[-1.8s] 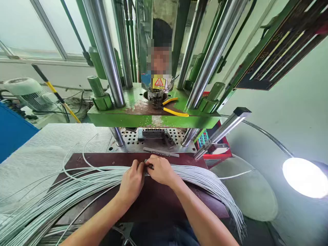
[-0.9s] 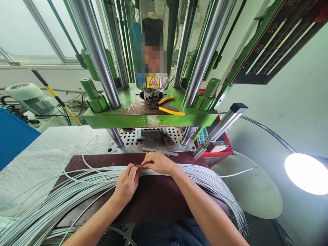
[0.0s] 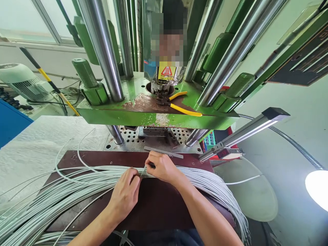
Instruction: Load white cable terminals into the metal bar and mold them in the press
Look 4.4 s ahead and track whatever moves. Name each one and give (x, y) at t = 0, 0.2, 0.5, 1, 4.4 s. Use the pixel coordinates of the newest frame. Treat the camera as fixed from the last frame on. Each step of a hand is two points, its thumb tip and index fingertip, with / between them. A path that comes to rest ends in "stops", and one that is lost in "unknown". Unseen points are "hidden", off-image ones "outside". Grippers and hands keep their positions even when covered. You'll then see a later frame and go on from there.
large tied bundle of white cables: (142, 174) (142, 174) (141, 179) (138, 186) (130, 159)
left hand: (139, 180)/(141, 185) (141, 182)/(140, 185) (146, 178)/(145, 173) (144, 185)/(143, 180) outside
right hand: (149, 166)/(146, 169) (149, 163)/(147, 165) (162, 151)/(157, 149) (175, 161)/(168, 148) unknown

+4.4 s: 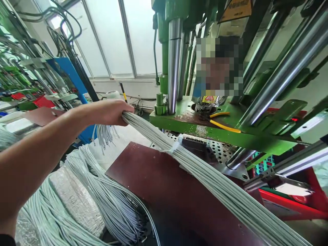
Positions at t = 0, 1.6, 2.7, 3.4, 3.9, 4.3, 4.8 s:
large tied bundle of white cables: (175, 147) (228, 207) (190, 187) stops
small bunch of white cables with metal terminals: hidden hidden (278, 231) (225, 222) outside outside outside
left hand: (127, 117)/(123, 118) (202, 200)/(202, 200) (191, 201)/(188, 202) (199, 213)/(192, 207) unknown

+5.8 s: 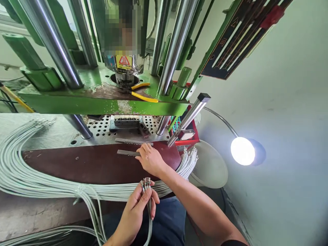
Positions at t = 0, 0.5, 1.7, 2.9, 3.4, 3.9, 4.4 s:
small bunch of white cables with metal terminals: (149, 208) (169, 215) (175, 217) (176, 218) (180, 216) (181, 217) (178, 219)
flat metal bar with pins: (135, 154) (174, 172) (177, 176) (175, 176) (180, 175) (179, 176) (178, 177)
left hand: (152, 188)/(156, 187) (177, 191)/(177, 206) (185, 194)/(182, 201) (186, 189)/(181, 210) (177, 186)/(179, 187) (177, 185)/(180, 193) (181, 189)/(175, 198)
right hand: (137, 158)/(137, 154) (176, 175)/(168, 167) (181, 179)/(172, 169) (180, 180)/(170, 171) (185, 179)/(175, 169) (185, 180)/(174, 170) (183, 182)/(173, 171)

